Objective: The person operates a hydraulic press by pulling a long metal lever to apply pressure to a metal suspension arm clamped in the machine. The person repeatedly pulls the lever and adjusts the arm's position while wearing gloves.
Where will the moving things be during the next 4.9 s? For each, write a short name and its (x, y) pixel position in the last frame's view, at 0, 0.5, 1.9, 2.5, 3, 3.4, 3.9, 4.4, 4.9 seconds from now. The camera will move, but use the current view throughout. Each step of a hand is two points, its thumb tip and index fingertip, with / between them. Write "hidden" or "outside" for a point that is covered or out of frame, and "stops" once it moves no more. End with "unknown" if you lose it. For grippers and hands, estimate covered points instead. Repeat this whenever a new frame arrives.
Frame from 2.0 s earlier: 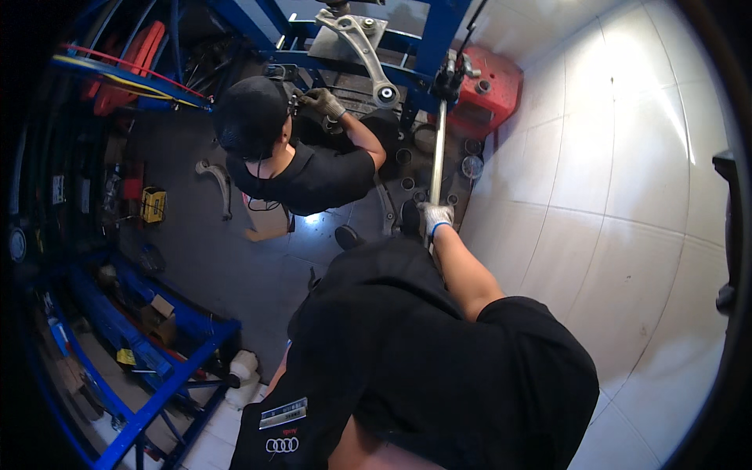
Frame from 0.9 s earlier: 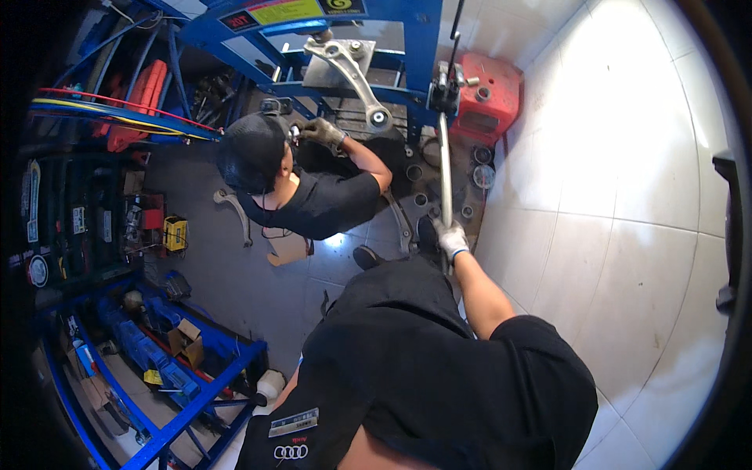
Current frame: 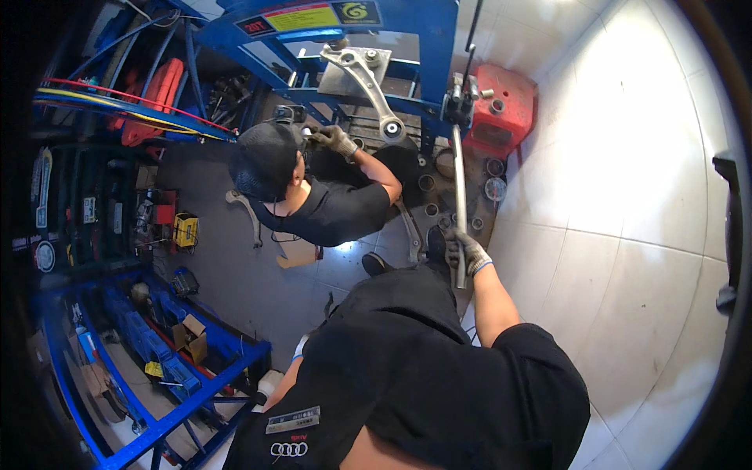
long metal press lever: (461, 202) (456, 205) (459, 202) (456, 199) (457, 202) (457, 202) (472, 194) (472, 118) (476, 111)
left hand: (317, 334)/(317, 333) (321, 334)/(321, 333) (327, 333)/(326, 332) (329, 330)/(329, 329) (329, 332)/(329, 331) (333, 329)/(333, 328) (340, 314)/(340, 312) (343, 308)/(344, 306) (347, 309)/(347, 306)
right hand: (454, 229)/(452, 238) (447, 232)/(442, 231) (443, 220)/(446, 227) (454, 204)/(442, 219) (442, 226)/(447, 230) (443, 226)/(445, 232) (461, 229)/(463, 233) (509, 103)/(482, 106) (519, 80)/(495, 82)

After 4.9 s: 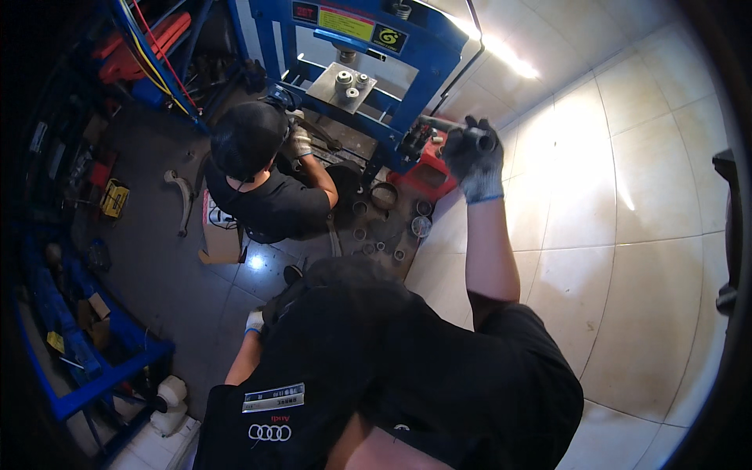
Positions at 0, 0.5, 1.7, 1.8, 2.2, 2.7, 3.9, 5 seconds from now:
long metal press lever: (452, 129) (431, 144) stops
left hand: (269, 310)/(268, 309) (269, 322)/(268, 321) (268, 322)/(268, 327) (280, 292)/(280, 290) (375, 329)/(391, 274) (230, 346)/(229, 344) (260, 372)/(264, 378) (275, 350)/(275, 352)
right hand: (488, 115)/(471, 113) (452, 160)/(436, 162) (391, 287)/(390, 288) (400, 297)/(400, 290) (381, 265)/(383, 267) (441, 324)/(445, 327) (421, 315)/(425, 313) (415, 277)/(414, 280)

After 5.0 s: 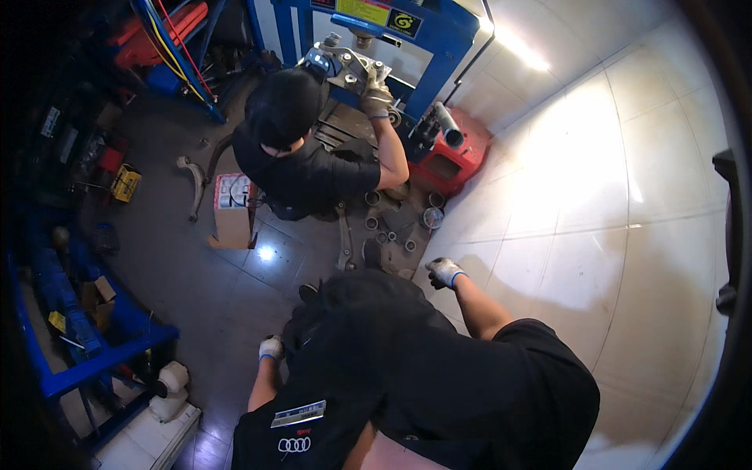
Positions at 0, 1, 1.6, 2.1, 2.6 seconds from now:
left hand: (280, 335)/(281, 338) (277, 285)/(275, 286) (280, 256)/(277, 258) (282, 270)/(278, 272) (282, 278)/(278, 284)
right hand: (426, 265)/(425, 268) (418, 254)/(417, 253) (441, 160)/(461, 133) (436, 151)/(432, 135) (434, 146)/(433, 130)

